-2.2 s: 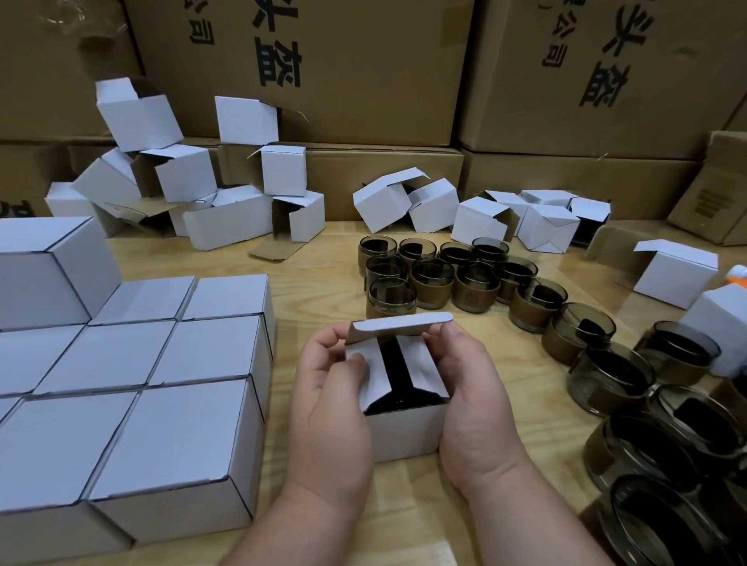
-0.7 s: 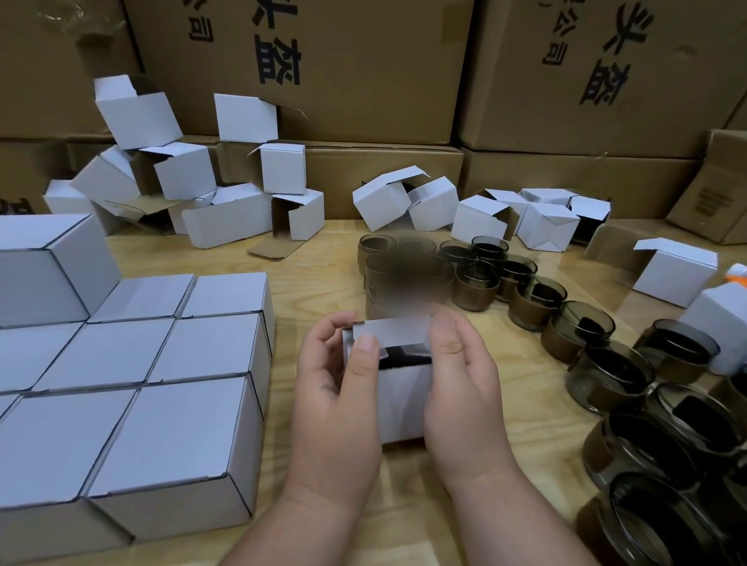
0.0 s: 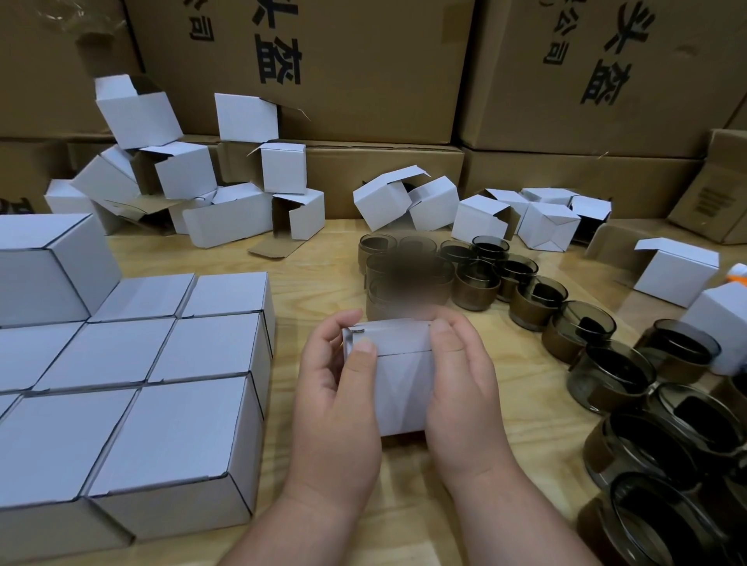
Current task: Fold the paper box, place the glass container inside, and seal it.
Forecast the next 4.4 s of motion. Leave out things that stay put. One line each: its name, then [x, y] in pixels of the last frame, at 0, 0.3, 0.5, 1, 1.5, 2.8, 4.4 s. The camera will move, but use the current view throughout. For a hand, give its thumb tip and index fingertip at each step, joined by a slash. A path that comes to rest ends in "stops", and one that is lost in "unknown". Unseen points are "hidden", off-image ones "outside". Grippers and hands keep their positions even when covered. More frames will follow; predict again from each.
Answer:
white paper box: [397, 377] [397, 378] [397, 380] [398, 381] [397, 382] [406, 356] hidden
left hand: [365, 346]/[367, 315] [367, 357]/[371, 323] [367, 359]/[373, 325] [357, 351]/[371, 328] [360, 364]/[374, 332] [396, 351]/[360, 303] unknown
right hand: [436, 325]/[408, 319] [434, 334]/[407, 318] [435, 337]/[407, 320] [437, 331]/[410, 325] [432, 340]/[411, 325] [442, 347]/[443, 311] unknown

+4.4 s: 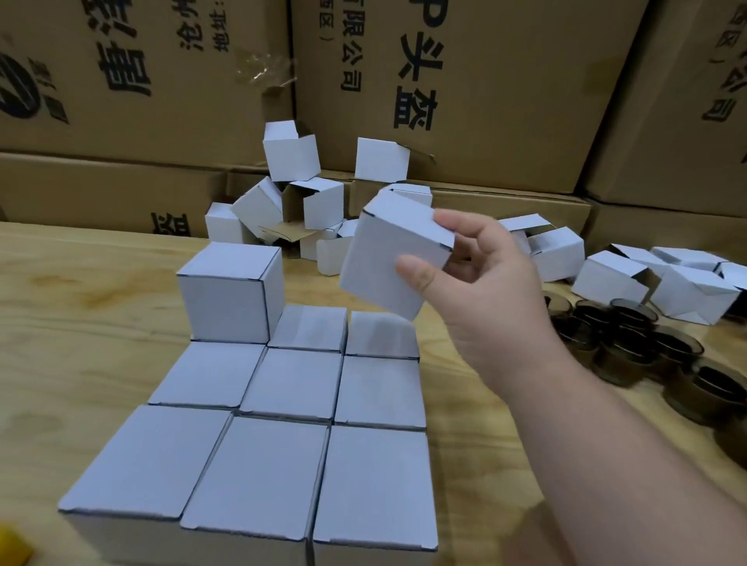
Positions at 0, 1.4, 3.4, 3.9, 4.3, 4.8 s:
white paper box: [411, 194] [411, 194] hidden [599, 386] [593, 405] [585, 431]

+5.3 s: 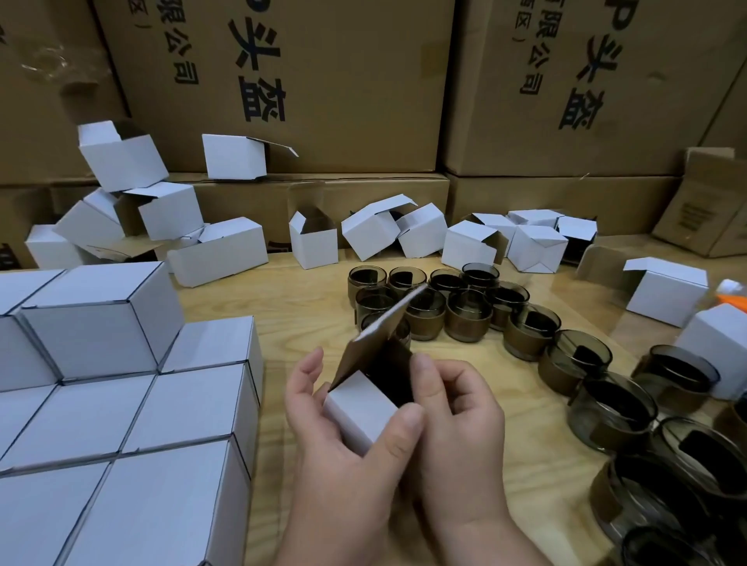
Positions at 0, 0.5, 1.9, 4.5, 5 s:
white paper box: [371, 399] [397, 395] [360, 395] hidden [406, 390]
smoked glass container with brown sleeve: [373, 335] [373, 335] hidden [426, 367] [448, 365]
left hand: [428, 429]/[337, 347] [476, 471]/[351, 345] [367, 431]/[305, 354] unknown
right hand: [418, 364]/[409, 375] [476, 353]/[446, 399] [386, 396]/[403, 357] [383, 404]/[393, 406] [405, 388]/[414, 387]

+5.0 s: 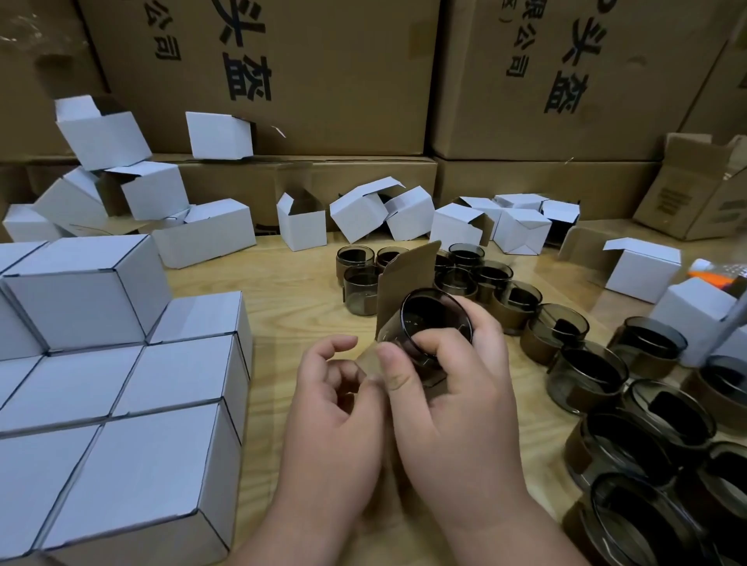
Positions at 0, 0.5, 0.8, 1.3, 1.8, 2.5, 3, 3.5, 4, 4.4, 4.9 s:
white paper box: [391, 350] [386, 354] [383, 362] [383, 379] [379, 379] [396, 383] [391, 382] [400, 395] [403, 398] [397, 387] [395, 377]
smoked glass container with brown sleeve: [432, 329] [437, 321] [451, 315] [432, 326] [421, 350] [402, 367] hidden hidden hidden hidden hidden
left hand: [388, 397]/[369, 340] [381, 398]/[373, 338] [377, 405]/[389, 349] [361, 397]/[355, 316] [369, 397]/[356, 316] [339, 364]/[322, 304] [382, 358]/[334, 316] [366, 354]/[359, 331] [366, 359]/[371, 344] [382, 375]/[366, 326] [391, 377]/[371, 329]
right hand: [390, 347]/[400, 349] [402, 341]/[408, 345] [414, 334]/[422, 342] [432, 322]/[430, 336] [390, 360]/[417, 329] [444, 335]/[464, 300] [438, 335]/[429, 324] [476, 334]/[450, 316] [462, 352]/[435, 330] [441, 349]/[429, 328] [428, 354]/[419, 328]

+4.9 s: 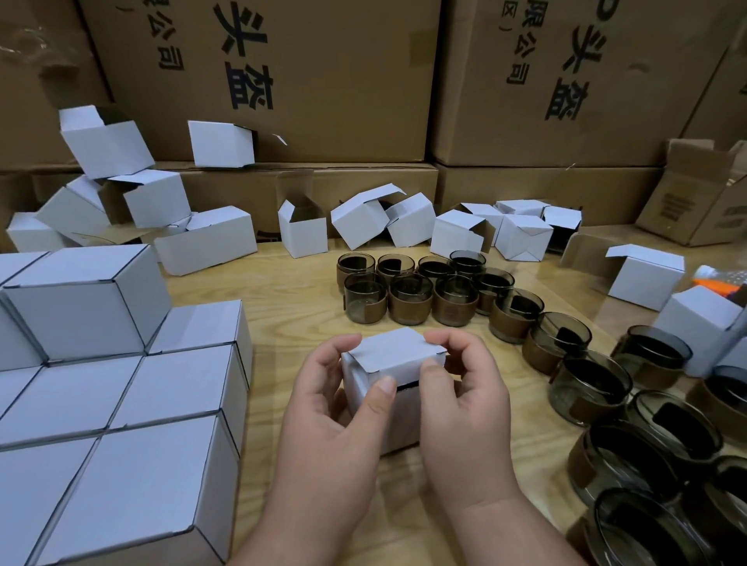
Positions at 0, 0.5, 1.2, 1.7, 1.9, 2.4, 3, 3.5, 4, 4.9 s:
white paper box: [394, 389] [393, 387] [390, 388] [385, 386] [394, 390] [357, 354] hidden hidden hidden [181, 292]
left hand: [390, 389]/[370, 341] [399, 396]/[382, 366] [397, 399]/[381, 351] [400, 404]/[389, 355] [421, 412]/[384, 343] [296, 348]/[300, 326] unknown
right hand: [427, 366]/[418, 338] [428, 381]/[421, 352] [431, 380]/[412, 351] [422, 389]/[397, 352] [429, 370]/[403, 350] [395, 338]/[398, 313] unknown

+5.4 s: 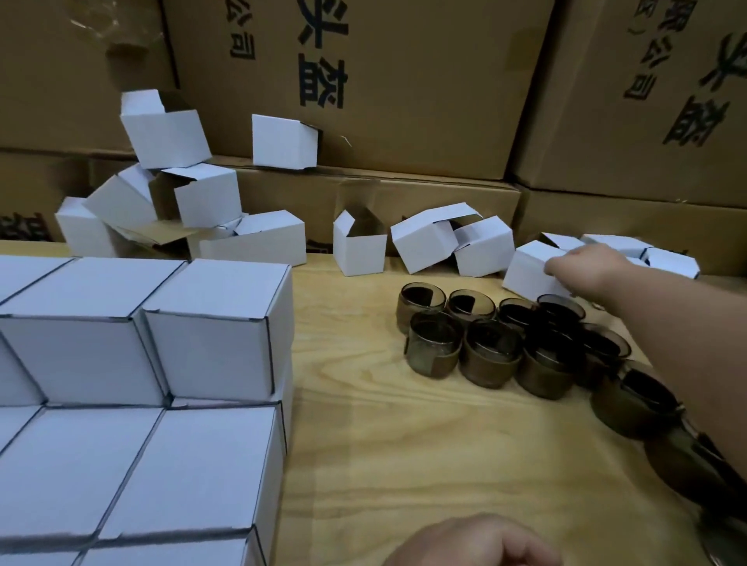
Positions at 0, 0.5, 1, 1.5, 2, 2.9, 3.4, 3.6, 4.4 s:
white paper box: [537, 271] [529, 280] [502, 309] [464, 442] [466, 506] [466, 500] [464, 484] [472, 494] [475, 511]

